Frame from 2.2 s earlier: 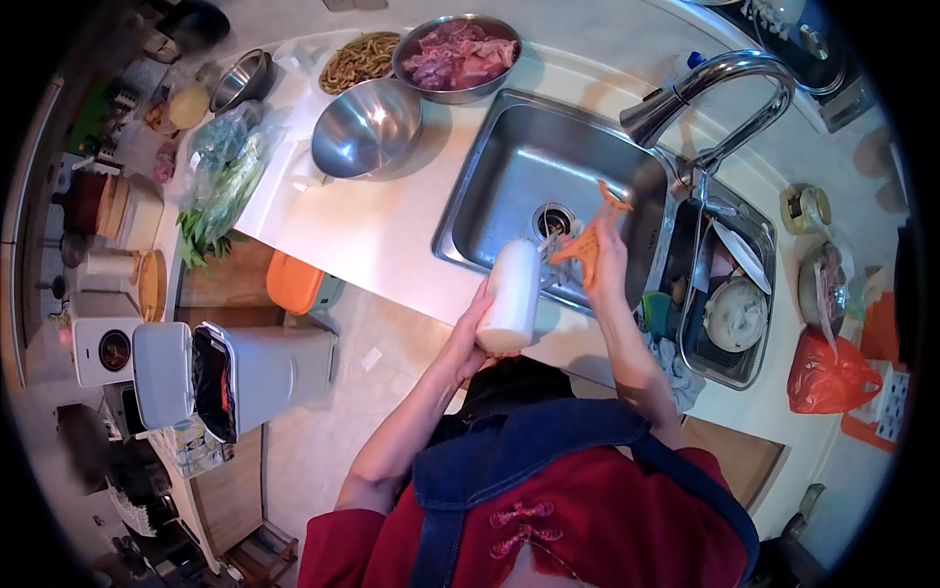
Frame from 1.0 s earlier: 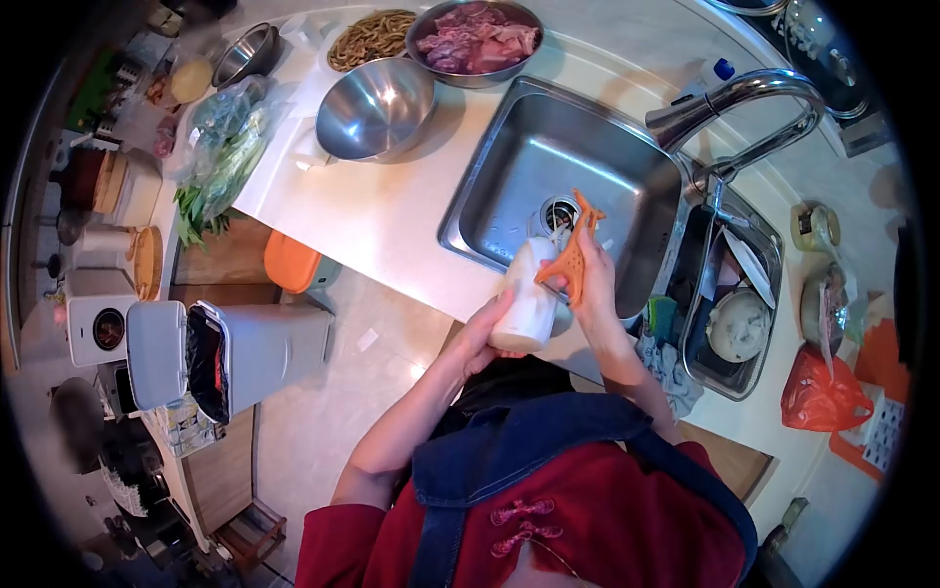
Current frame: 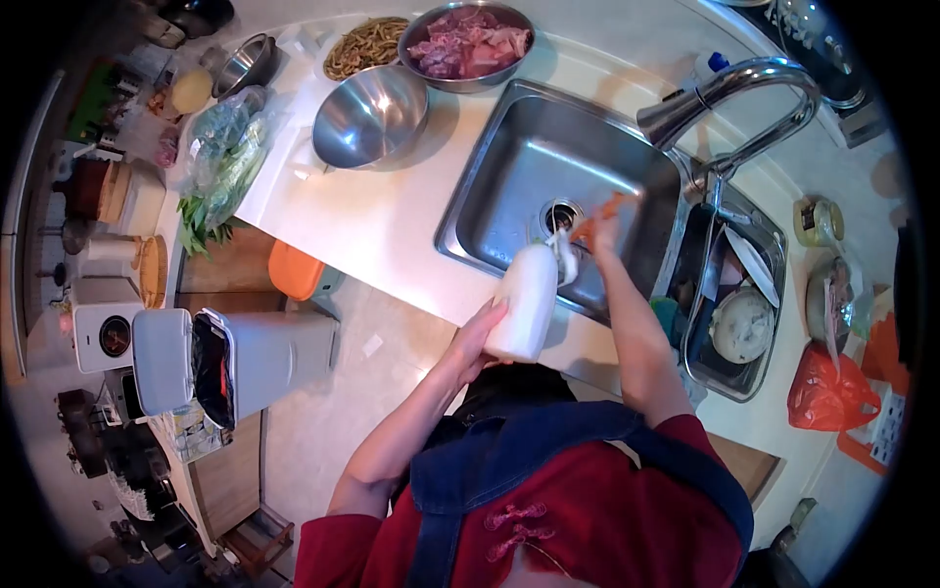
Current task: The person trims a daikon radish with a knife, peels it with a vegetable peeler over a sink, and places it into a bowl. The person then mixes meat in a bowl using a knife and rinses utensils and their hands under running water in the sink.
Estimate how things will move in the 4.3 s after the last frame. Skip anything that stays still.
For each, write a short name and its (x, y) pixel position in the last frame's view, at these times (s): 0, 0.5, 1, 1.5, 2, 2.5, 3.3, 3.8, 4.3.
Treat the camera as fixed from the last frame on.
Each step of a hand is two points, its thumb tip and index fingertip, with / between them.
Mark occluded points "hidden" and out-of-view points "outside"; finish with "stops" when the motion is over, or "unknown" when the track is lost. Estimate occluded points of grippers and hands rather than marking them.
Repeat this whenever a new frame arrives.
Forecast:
white daikon radish: (523, 304) (520, 313) (515, 308) (516, 306) (510, 306) (501, 315) (498, 346) (508, 367) (513, 371)
orange vegetable peeler: (599, 220) (555, 245) (542, 280) (607, 243) (530, 283) (517, 291) (520, 315) (527, 290) (608, 232)
left hand: (501, 298)/(514, 298) (493, 298)/(522, 306) (497, 306)/(527, 311) (485, 309)/(507, 309) (498, 308)/(508, 293) (471, 316)/(495, 313) (468, 341)/(519, 347) (473, 351)/(532, 354) (478, 367)/(535, 361)
right hand: (597, 201)/(599, 205) (559, 230)/(551, 234) (542, 271)/(537, 266) (623, 219)/(616, 223) (527, 274)/(524, 263) (517, 281)/(515, 271) (524, 300)/(518, 293) (529, 275)/(523, 275) (614, 205)/(602, 211)

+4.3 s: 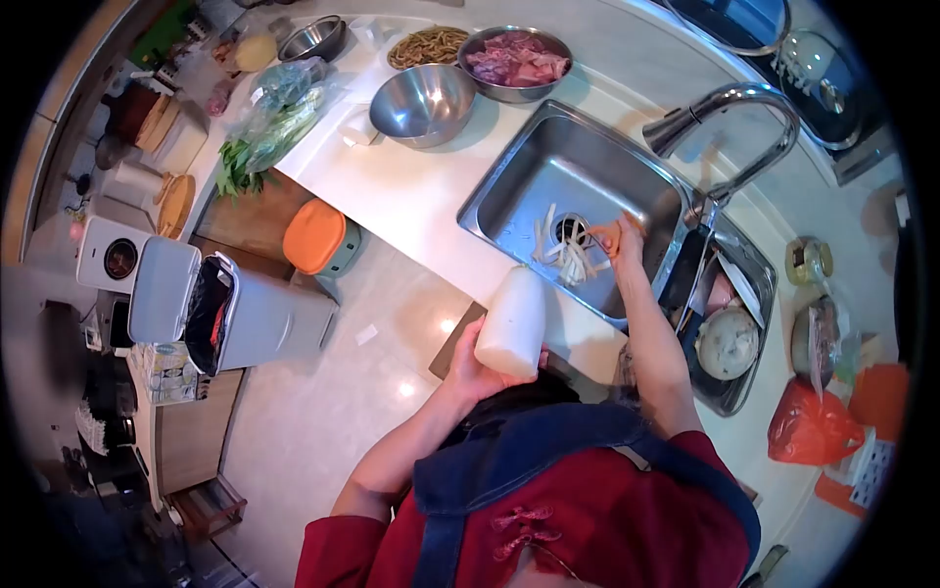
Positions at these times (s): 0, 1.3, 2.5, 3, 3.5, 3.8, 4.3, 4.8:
orange vegetable peeler: (611, 235) (541, 292) (566, 241) (547, 279) (596, 250) (586, 275) (581, 248) (554, 277)
left hand: (482, 313)/(534, 320) (482, 305)/(525, 307) (482, 320)/(517, 324) (499, 316)/(530, 324) (495, 325)/(522, 329) (487, 311)/(529, 318) (495, 313)/(527, 316) (505, 312)/(538, 320)
right hand: (619, 211)/(607, 216) (543, 282)/(541, 272) (561, 226)/(561, 229) (556, 264)/(546, 265) (599, 234)/(595, 238) (595, 262)/(585, 264) (592, 228)/(581, 233) (557, 262)/(549, 270)

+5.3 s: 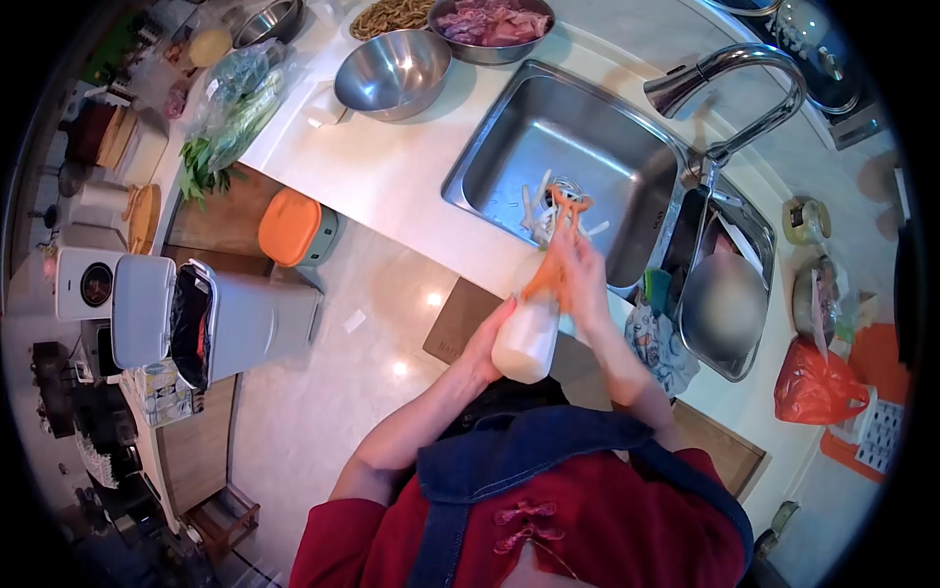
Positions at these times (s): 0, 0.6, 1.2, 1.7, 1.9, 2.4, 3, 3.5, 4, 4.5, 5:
white daikon radish: (527, 323) (536, 317) (530, 319) (534, 315) (533, 316) (534, 317) (535, 318) (530, 302) (517, 275) (487, 223) (461, 217)
orange vegetable peeler: (558, 248) (585, 268) (587, 226) (569, 286) (562, 286) (560, 259) (565, 230) (619, 200) (590, 205) (553, 161) (553, 161)
left hand: (509, 297)/(540, 298) (520, 301)/(539, 290) (512, 309)/(523, 292) (531, 305)/(529, 278) (530, 304)/(530, 279) (528, 299)/(531, 276) (523, 308)/(521, 282) (516, 307)/(512, 275) (506, 312)/(499, 233) (462, 241)/(473, 195) (437, 230)/(462, 187)
right hand: (556, 241)/(551, 243) (597, 254)/(583, 252) (591, 206)/(591, 213) (574, 278)/(565, 270) (563, 274)/(556, 267) (564, 264)/(559, 247) (567, 214)/(562, 215) (620, 181)/(614, 179) (565, 213)/(571, 197) (630, 214)/(637, 204) (692, 288)/(706, 296)

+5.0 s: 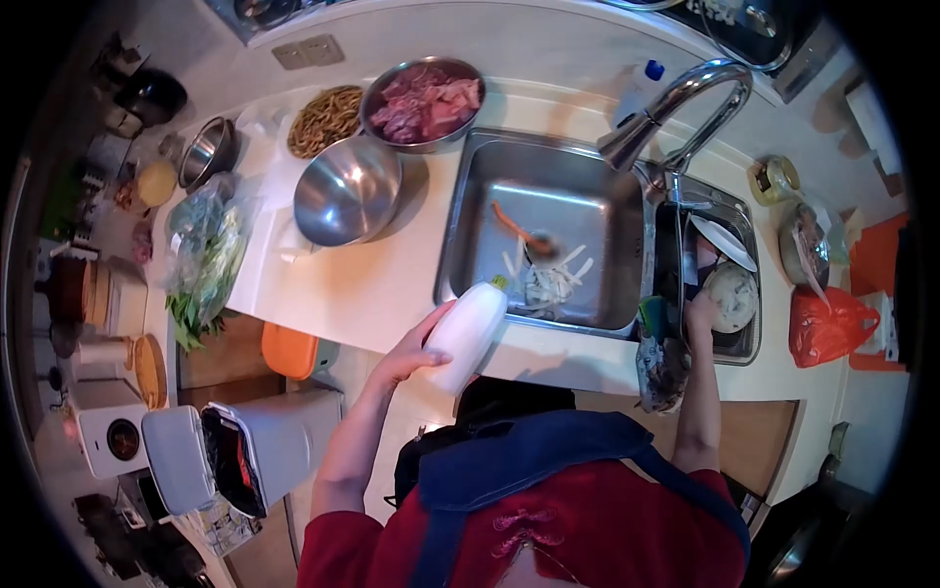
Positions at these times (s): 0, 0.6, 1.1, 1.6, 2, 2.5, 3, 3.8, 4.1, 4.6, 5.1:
white daikon radish: (464, 337) (446, 330) (468, 346) (465, 353) (463, 345) (411, 315) (396, 299) (401, 303) (400, 302) (403, 250) (467, 257)
black-handled kitchen knife: (690, 273) (475, 298) (468, 312) (462, 322) (464, 322) (383, 283) (350, 267) (381, 266) (407, 262) (475, 246) (577, 238)
left hand: (448, 361)/(454, 303) (444, 368)/(428, 310) (484, 386)/(446, 333) (488, 386)/(439, 340) (482, 380)/(433, 330) (430, 350)/(384, 300) (415, 340)/(371, 291) (413, 339)/(378, 285) (398, 316)/(403, 271) (359, 244)/(432, 229) (430, 236)/(481, 237)
right hand: (686, 296)/(701, 298) (523, 339)/(518, 315) (514, 328)/(504, 310) (518, 324)/(515, 321) (519, 326)/(513, 319) (439, 288)/(436, 283) (440, 285)/(436, 275) (452, 299)/(450, 284) (472, 302)/(471, 287) (545, 317)/(553, 306) (591, 283)/(598, 272)

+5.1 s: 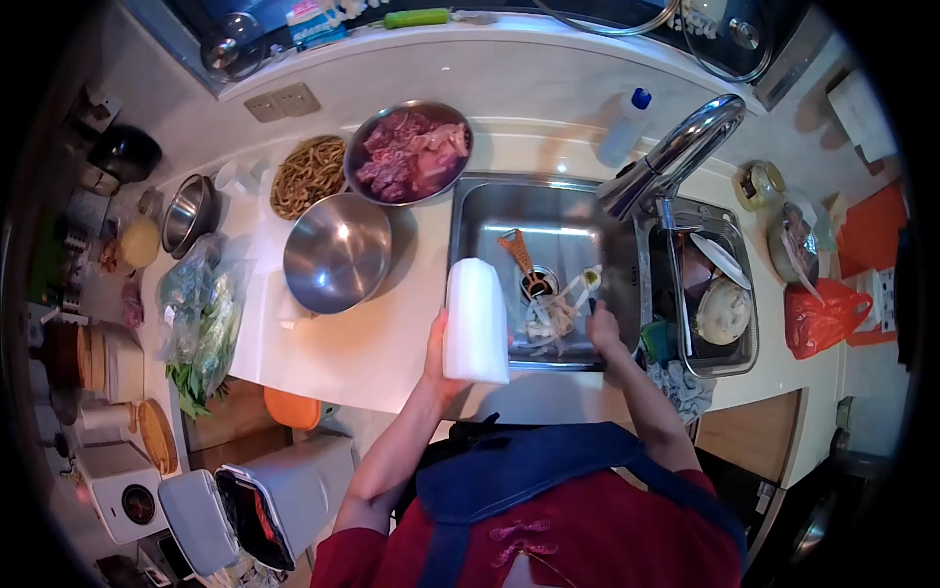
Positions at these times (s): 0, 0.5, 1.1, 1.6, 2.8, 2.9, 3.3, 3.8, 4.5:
white daikon radish: (476, 322) (559, 282) (577, 263) (570, 265) (566, 236) (562, 237) (564, 237) (591, 260) (573, 244)
black-handled kitchen knife: (583, 294) (654, 253) stops
left hand: (437, 305)/(487, 299) (541, 264)/(564, 271) (580, 252)/(567, 239) (562, 240)/(558, 233) (554, 241)/(555, 239) (556, 246)/(552, 240) (565, 253)/(537, 236) (578, 215)/(578, 216) (588, 229)/(560, 205)
right hand: (591, 316)/(597, 304) (652, 244)/(662, 246) (680, 227)/(673, 233) (569, 218)/(564, 225) (567, 258)/(584, 236) (563, 263)/(582, 240) (563, 247)/(577, 233) (617, 239)/(566, 245) (614, 281)/(610, 280)

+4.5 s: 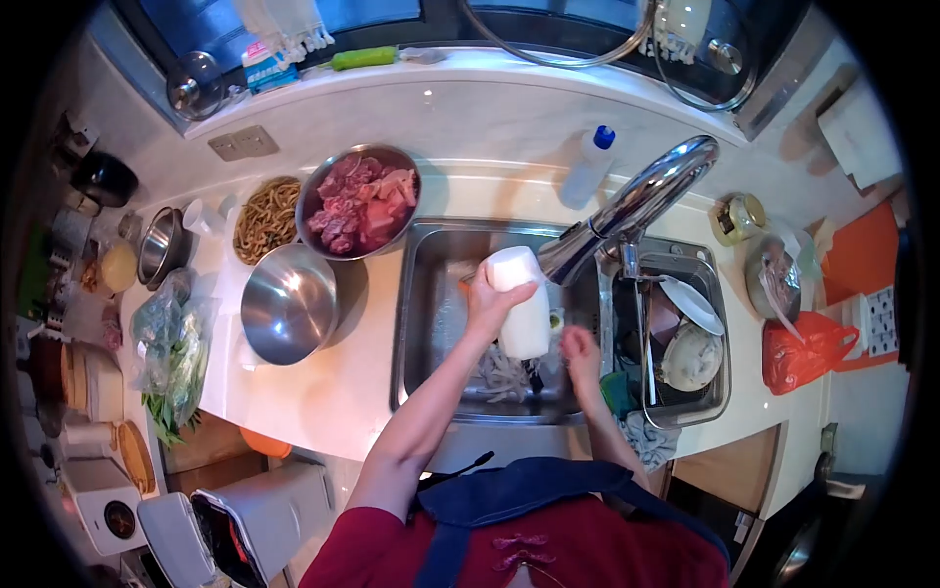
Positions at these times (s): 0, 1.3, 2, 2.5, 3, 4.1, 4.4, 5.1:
white daikon radish: (519, 303) (441, 332) (339, 371) (326, 349) stops
black-handled kitchen knife: (563, 361) (563, 361) (563, 361) (563, 361) (563, 361) (497, 319) (489, 310) (266, 184)
large steel mixing bowl: (289, 304) (319, 344) (317, 380) (309, 355) stops
left hand: (533, 288)/(508, 261) (355, 404)/(358, 395) (347, 445)/(347, 435) (332, 419)/(334, 412) (345, 413)/(345, 402) (406, 400)/(413, 387) (322, 276)/(308, 258) (308, 246)/(309, 228)
right hand: (569, 334)/(566, 331) (432, 368)/(446, 307) (333, 386)/(346, 354) (394, 336)/(374, 325) (455, 294)/(444, 282) (519, 360)/(525, 343) (530, 354)/(533, 339) (374, 184)/(370, 179)

